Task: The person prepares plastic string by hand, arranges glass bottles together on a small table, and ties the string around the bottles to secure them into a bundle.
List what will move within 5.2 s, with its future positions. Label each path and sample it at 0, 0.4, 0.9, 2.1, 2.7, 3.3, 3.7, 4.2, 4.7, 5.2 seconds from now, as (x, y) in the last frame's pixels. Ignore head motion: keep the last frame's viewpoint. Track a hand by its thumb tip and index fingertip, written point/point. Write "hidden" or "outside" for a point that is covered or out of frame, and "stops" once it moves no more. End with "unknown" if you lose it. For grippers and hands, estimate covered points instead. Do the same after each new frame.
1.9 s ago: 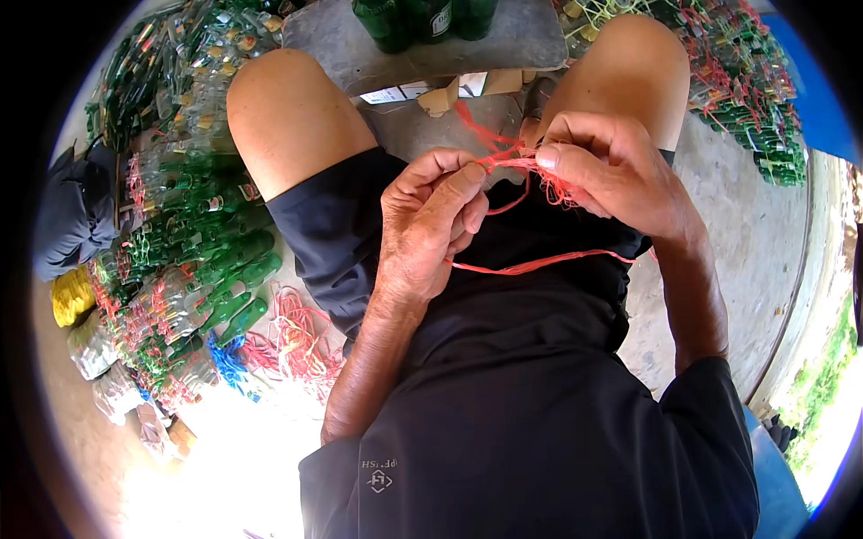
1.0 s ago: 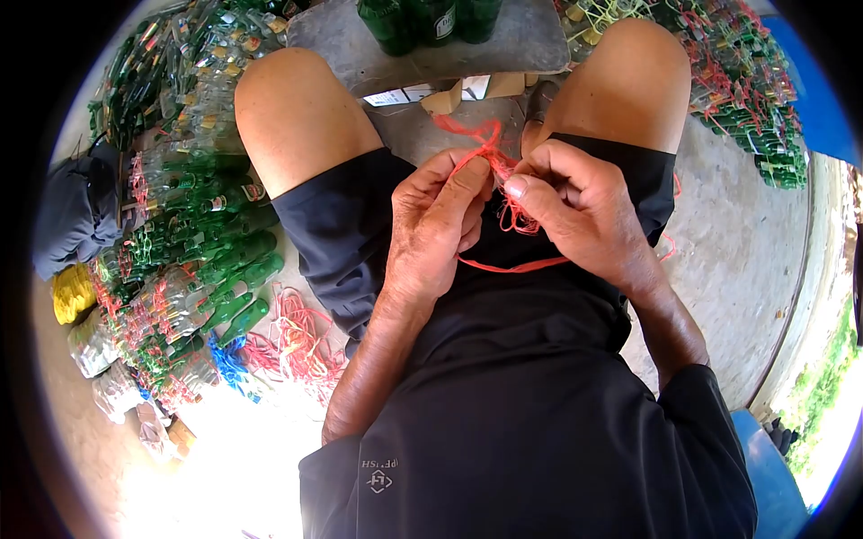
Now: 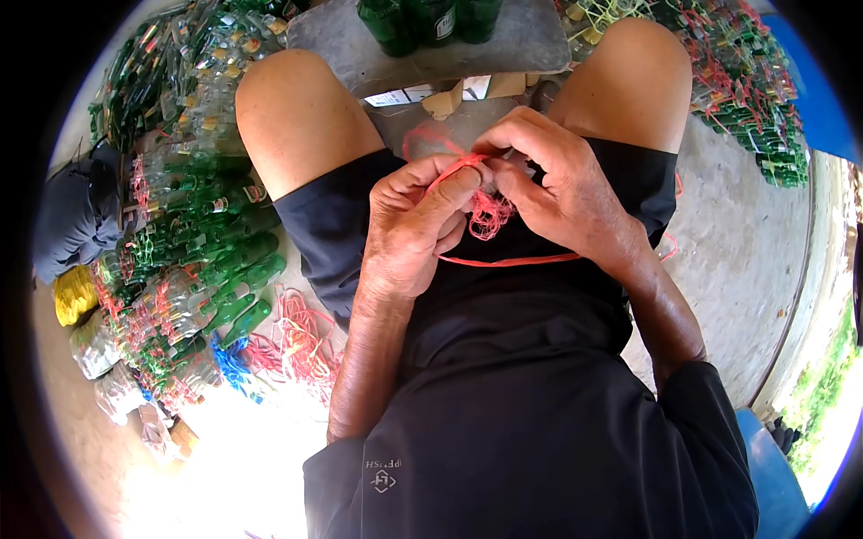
red plastic string: (485, 189) (469, 159) (480, 157) (686, 184) (642, 119) (778, 135) (766, 157) (779, 194) (761, 201) (748, 200)
left hand: (467, 173)/(483, 173) (453, 165)/(461, 157) (455, 167)/(454, 154) (543, 113)/(507, 19) (561, 90)/(562, 130) outside outside outside outside outside
right hand: (507, 163)/(487, 145) (511, 152)/(509, 150) (573, 109)/(559, 116) (777, 111)/(768, 94) (656, 127)/(649, 132) (826, 223)/(819, 229) (820, 258)/(816, 278) (806, 261)/(801, 283) (790, 268)/(785, 291) (789, 277)/(781, 297)

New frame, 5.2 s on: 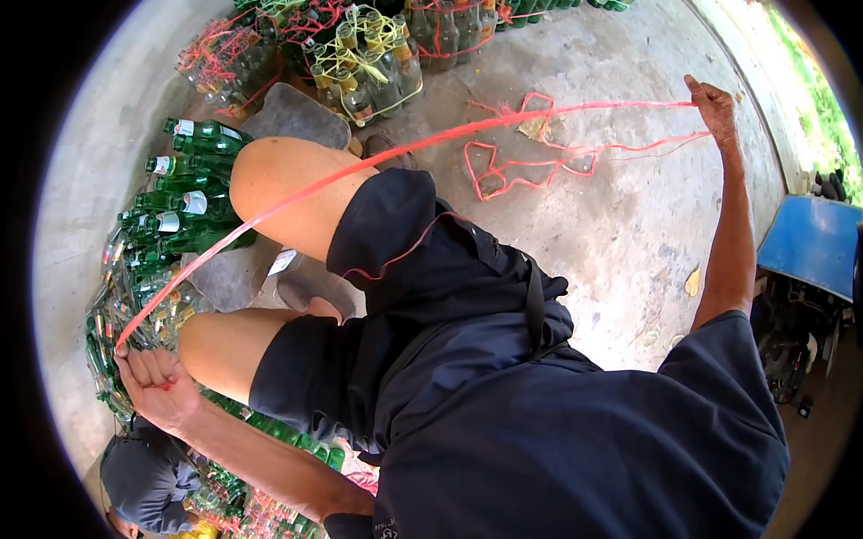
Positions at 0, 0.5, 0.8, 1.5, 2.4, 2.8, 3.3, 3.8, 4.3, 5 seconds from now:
red plastic string: (472, 127) (480, 123) (464, 175) (199, 267) (205, 270) (210, 249) (210, 256) (215, 255) (204, 232) (154, 259)
left hand: (118, 360)/(126, 356) (120, 363)/(127, 361) (119, 365)/(125, 356) (123, 376)/(135, 359) (202, 342)/(216, 333) (191, 351)/(203, 346) (200, 350)/(212, 344) (195, 361)/(204, 354) (187, 337)/(197, 331) (130, 314)/(147, 310)
right hand: (686, 79)/(699, 104) (730, 79)/(736, 102) (693, 127)/(702, 131) (241, 280)/(207, 236) (211, 191)/(230, 184) (93, 306)/(66, 270) unknown

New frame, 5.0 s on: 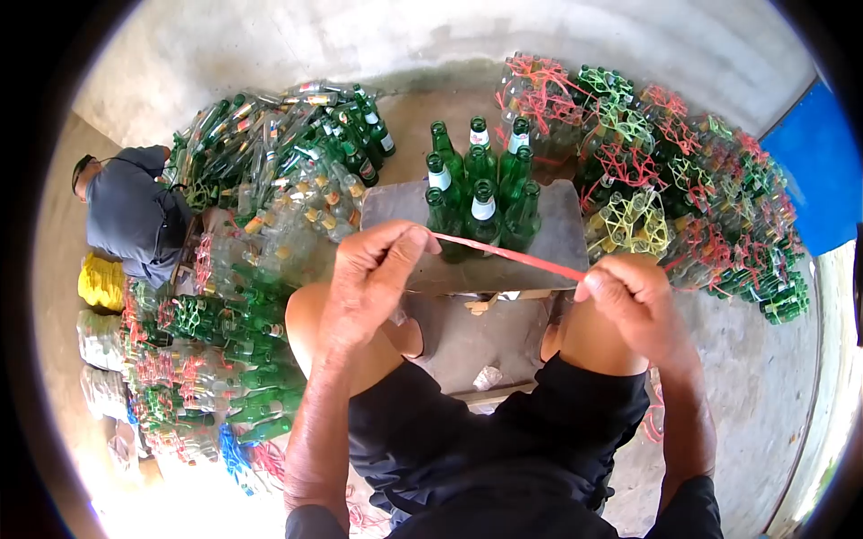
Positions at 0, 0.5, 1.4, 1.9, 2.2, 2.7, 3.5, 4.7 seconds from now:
red plastic string: (519, 257) (518, 118) (571, 207) (591, 255) (589, 242) (578, 284) (528, 259) (513, 255)
left hand: (422, 234)/(432, 253) (398, 107)/(404, 123) (412, 176)/(416, 183) (418, 203)/(421, 210) (413, 221)/(419, 227) (417, 242)/(424, 244) (442, 275)/(446, 278) (450, 280)/(448, 289)
right hand: (587, 286)/(586, 297) (602, 138)/(603, 153) (531, 167)/(534, 172) (537, 188)/(539, 193) (549, 211)/(553, 219) (539, 245)/(541, 251) (519, 288)/(520, 287) (473, 275)/(475, 282)

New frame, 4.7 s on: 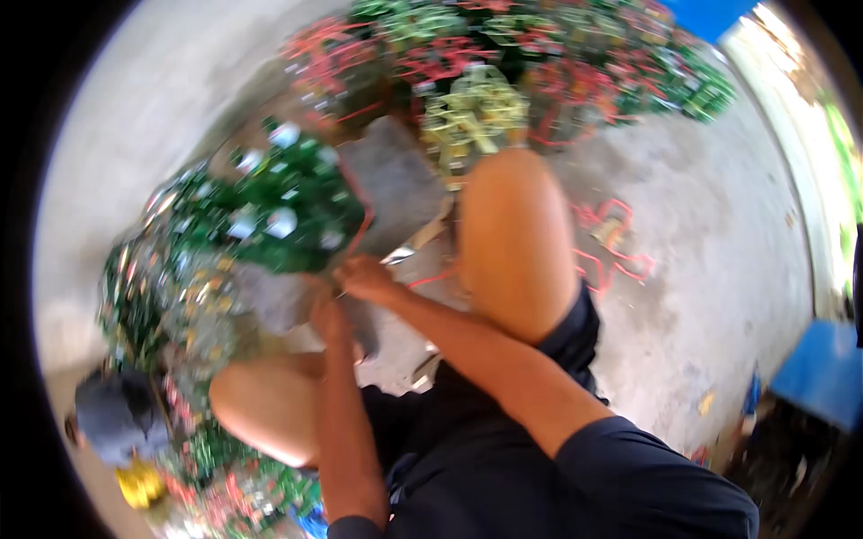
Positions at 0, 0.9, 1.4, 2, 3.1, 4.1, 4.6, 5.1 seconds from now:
red plastic string: (364, 226) (342, 249) (342, 272) (361, 263) (367, 238) (364, 236) (359, 232) (367, 227)
left hand: (327, 289)/(336, 294) (352, 289)/(360, 287) (314, 275)/(325, 271) (327, 268)/(334, 265) (354, 242)/(362, 243) (356, 235)/(358, 231) (366, 230)/(367, 226) (363, 230)/(366, 238)
right hand: (333, 276)/(344, 277) (327, 283)/(334, 283) (343, 276)/(349, 279) (366, 244)/(376, 243) (386, 268)/(392, 268) (385, 224)/(386, 236) (363, 205)/(369, 218) (379, 215)/(374, 222)

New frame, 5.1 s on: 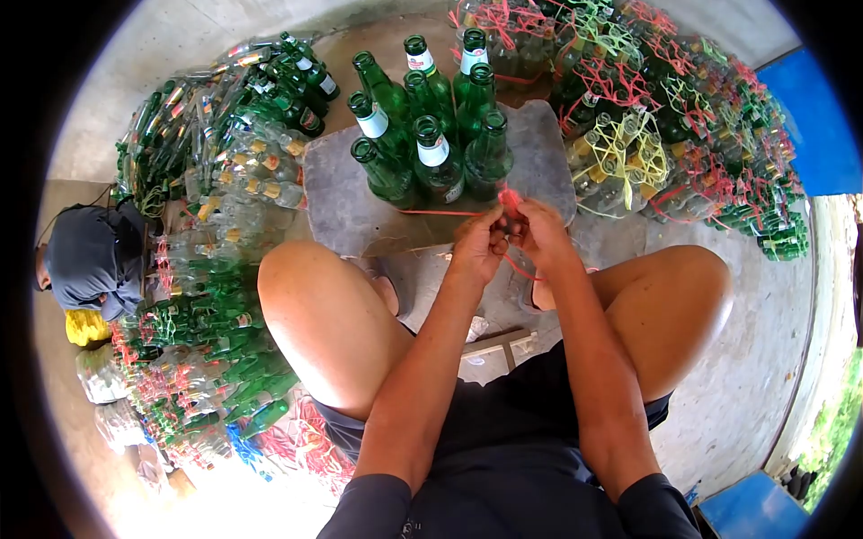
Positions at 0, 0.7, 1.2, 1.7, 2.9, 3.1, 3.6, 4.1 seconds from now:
right hand: (520, 199)/(511, 203) (505, 193)/(511, 197) (516, 199)/(505, 201) (515, 196)/(511, 202) (535, 188)/(532, 193) (534, 183)/(531, 185) (531, 161)/(527, 163) (534, 166)/(528, 168)

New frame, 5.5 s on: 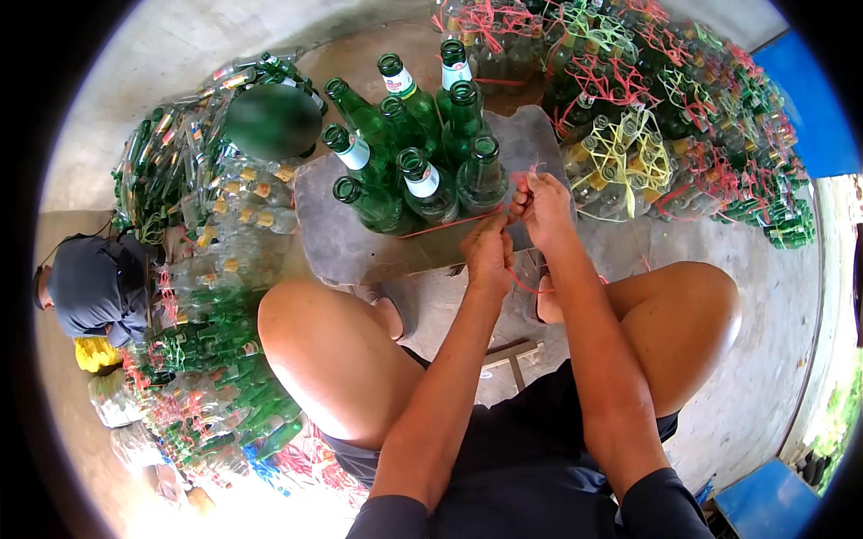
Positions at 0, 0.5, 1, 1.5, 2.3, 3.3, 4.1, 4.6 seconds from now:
right hand: (530, 171)/(529, 179) (525, 163)/(528, 171) (520, 160)/(519, 166) (527, 164)/(526, 169) (537, 188)/(532, 193) (528, 190)/(526, 197) stops

